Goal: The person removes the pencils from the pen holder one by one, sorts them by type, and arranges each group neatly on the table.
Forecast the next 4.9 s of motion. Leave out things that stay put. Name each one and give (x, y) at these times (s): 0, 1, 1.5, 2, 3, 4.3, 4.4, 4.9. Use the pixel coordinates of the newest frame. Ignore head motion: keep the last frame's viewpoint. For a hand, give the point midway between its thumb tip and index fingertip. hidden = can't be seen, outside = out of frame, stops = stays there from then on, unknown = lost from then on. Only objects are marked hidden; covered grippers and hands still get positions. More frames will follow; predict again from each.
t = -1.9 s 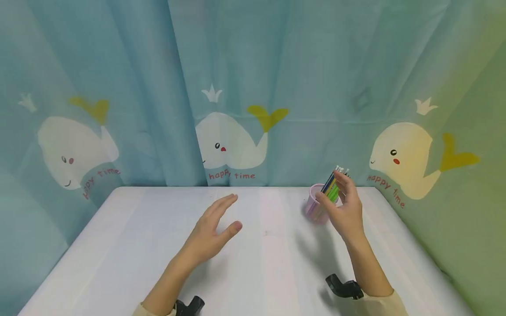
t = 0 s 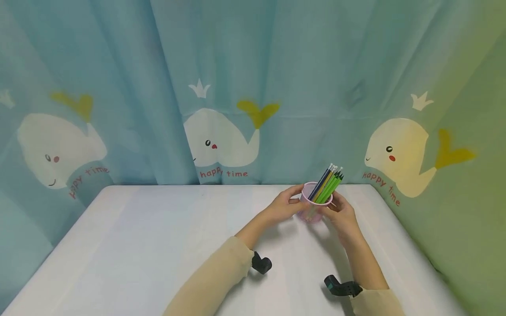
pink pen holder with pencils: (315, 204) (288, 209) (276, 211) (269, 213) (252, 224) (242, 238) stops
left hand: (307, 193) (278, 203) (266, 205) (256, 209) (239, 219) (238, 232) stops
right hand: (325, 197) (297, 203) (286, 205) (277, 207) (260, 216) (253, 227) (254, 224) (252, 214)

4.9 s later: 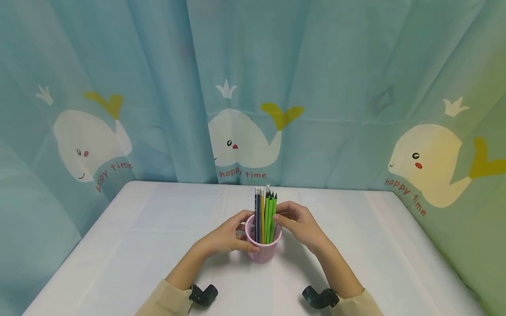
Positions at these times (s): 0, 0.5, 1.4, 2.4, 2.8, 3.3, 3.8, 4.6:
green pencil: (274, 219) (278, 218) (300, 203) (293, 230) (290, 240) (291, 244) (295, 246) (295, 247)
right hand: (273, 216) (278, 216) (304, 198) (291, 214) (287, 222) (287, 227) (290, 230) (284, 219)

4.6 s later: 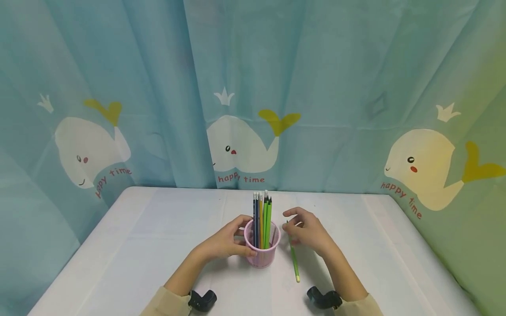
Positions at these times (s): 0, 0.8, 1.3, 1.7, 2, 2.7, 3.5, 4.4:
green pencil: hidden (270, 223) (275, 222) (278, 221) (279, 219) (284, 215) (285, 215) (299, 210)
right hand: (283, 222) (269, 220) (275, 219) (278, 215) (281, 213) (284, 209) (286, 208) (301, 202)

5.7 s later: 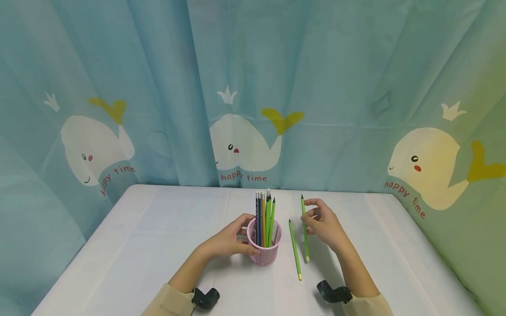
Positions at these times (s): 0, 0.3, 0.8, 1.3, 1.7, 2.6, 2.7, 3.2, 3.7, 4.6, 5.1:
green pencil: (305, 228) (305, 232) (304, 238) (303, 245) (303, 248) stops
green pencil: hidden hidden hidden hidden hidden (272, 222) (272, 222) (272, 222) (273, 221) (283, 215) (288, 212)
right hand: (303, 210) (302, 214) (301, 220) (299, 226) (297, 231) (292, 221) (290, 219) (275, 216) (275, 216) (290, 203) (299, 198)

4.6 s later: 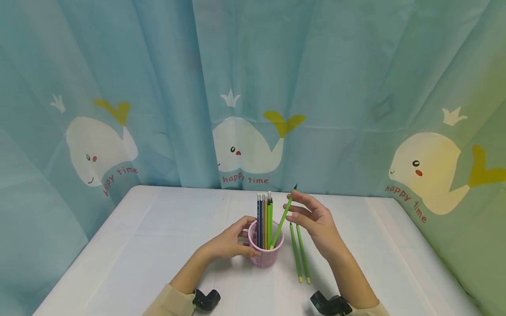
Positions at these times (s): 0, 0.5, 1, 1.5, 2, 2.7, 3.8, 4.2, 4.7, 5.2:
green pencil: (284, 217) (289, 214) (298, 220) (301, 219) (306, 218) (310, 227) (311, 238) (312, 241) (311, 246) (312, 249)
right hand: (292, 205) (300, 200) (303, 200) (308, 198) (312, 199) (311, 208) (309, 219) (309, 222) (308, 229) (307, 231)

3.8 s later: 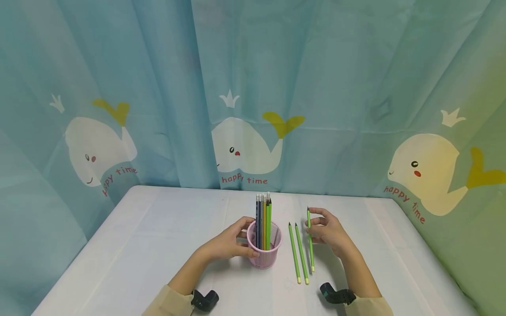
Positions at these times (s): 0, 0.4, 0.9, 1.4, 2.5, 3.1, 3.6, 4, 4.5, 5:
green pencil: (310, 239) (311, 242) (310, 247) stops
green pencil: hidden hidden hidden hidden (270, 225) (270, 225) (270, 225) (269, 225) (273, 224) (283, 222)
right hand: (308, 220) (308, 223) (307, 230) (306, 232) (288, 213) (277, 213) (276, 215) (267, 216) (271, 220) (285, 216)

